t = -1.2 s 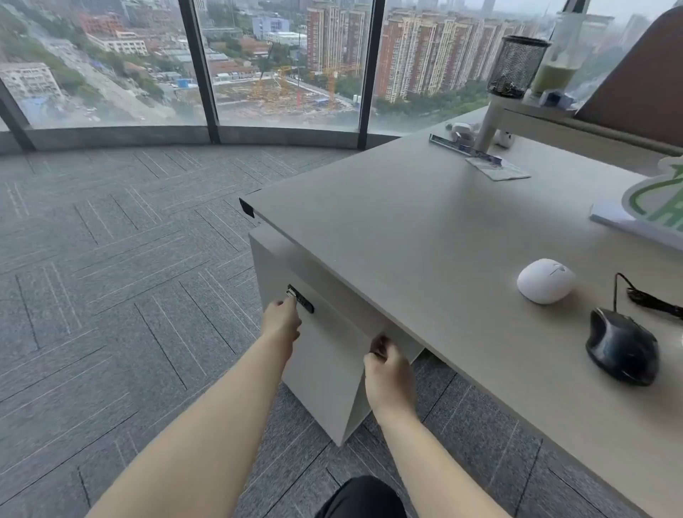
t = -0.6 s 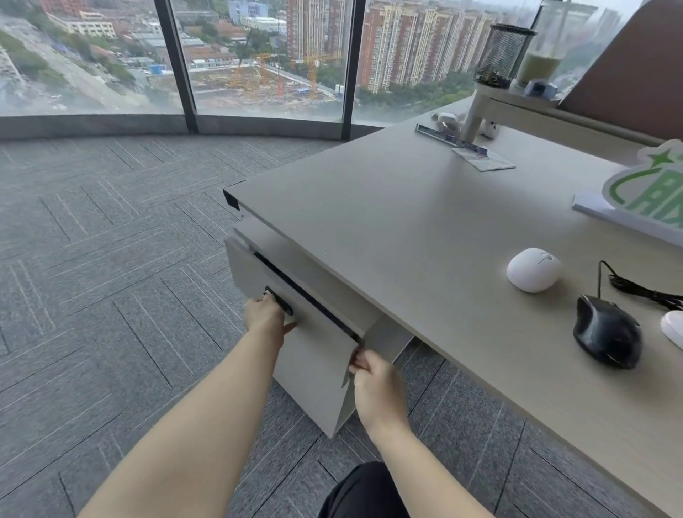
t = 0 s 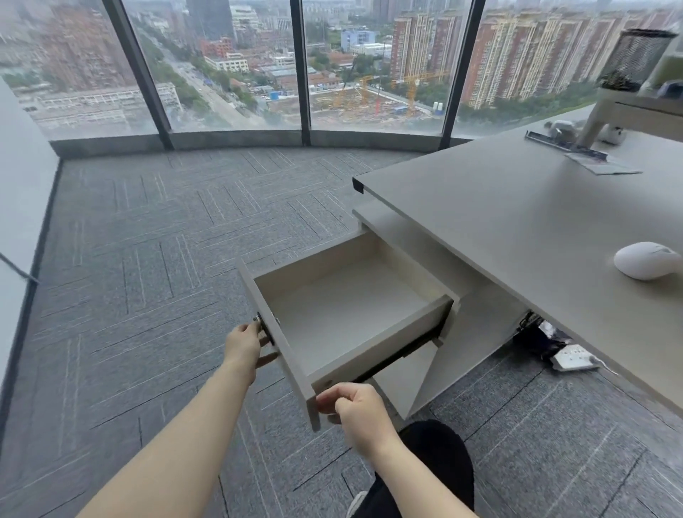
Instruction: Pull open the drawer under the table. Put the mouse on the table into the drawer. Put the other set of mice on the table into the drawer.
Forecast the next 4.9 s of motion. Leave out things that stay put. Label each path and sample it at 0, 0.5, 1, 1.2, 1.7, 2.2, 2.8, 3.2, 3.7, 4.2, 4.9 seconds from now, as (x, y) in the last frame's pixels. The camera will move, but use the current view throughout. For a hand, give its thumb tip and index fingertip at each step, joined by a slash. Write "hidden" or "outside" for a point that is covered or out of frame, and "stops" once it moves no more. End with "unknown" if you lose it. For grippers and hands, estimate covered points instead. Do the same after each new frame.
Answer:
beige desk drawer: (344, 310) (328, 319) (343, 308) stops
white wireless mouse: (647, 261) (647, 261) (647, 261) (656, 258) (583, 222) (370, 200) (321, 290) (324, 301) (326, 312) stops
black and grey wired mouse: outside outside outside outside outside (613, 156) (365, 292) (371, 303) (390, 313) stops
left hand: (257, 325)/(267, 323) (244, 306)/(239, 296) (622, 271)/(623, 247) (657, 273)/(654, 245) (592, 234)/(578, 209) (383, 204)/(361, 191) (329, 293)/(316, 287) (331, 306)/(316, 302) (432, 224)/(432, 218) outside outside
right hand: (342, 409)/(313, 411) (357, 386)/(335, 380) outside outside outside (594, 161)/(605, 123) (359, 292)/(361, 279) (366, 312)/(370, 296) (490, 228)/(476, 220) outside outside

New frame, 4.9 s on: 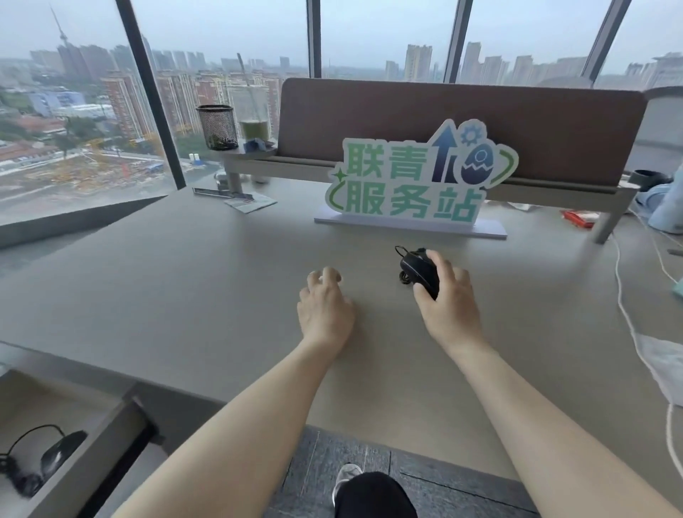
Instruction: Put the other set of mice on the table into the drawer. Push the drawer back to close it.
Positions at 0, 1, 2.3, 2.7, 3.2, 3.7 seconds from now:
beige desk drawer: (59, 449) (59, 449) (59, 449) (53, 464) (97, 412) (119, 396)
pale pink wireless mouse: (332, 280) outside outside outside outside hidden
black wired mouse: (423, 273) outside outside outside hidden hidden
left hand: (338, 297)/(336, 281) outside outside outside outside (43, 404)/(56, 396)
right hand: (418, 285)/(427, 252) outside outside outside (38, 508)/(65, 514) (124, 417)/(162, 391)

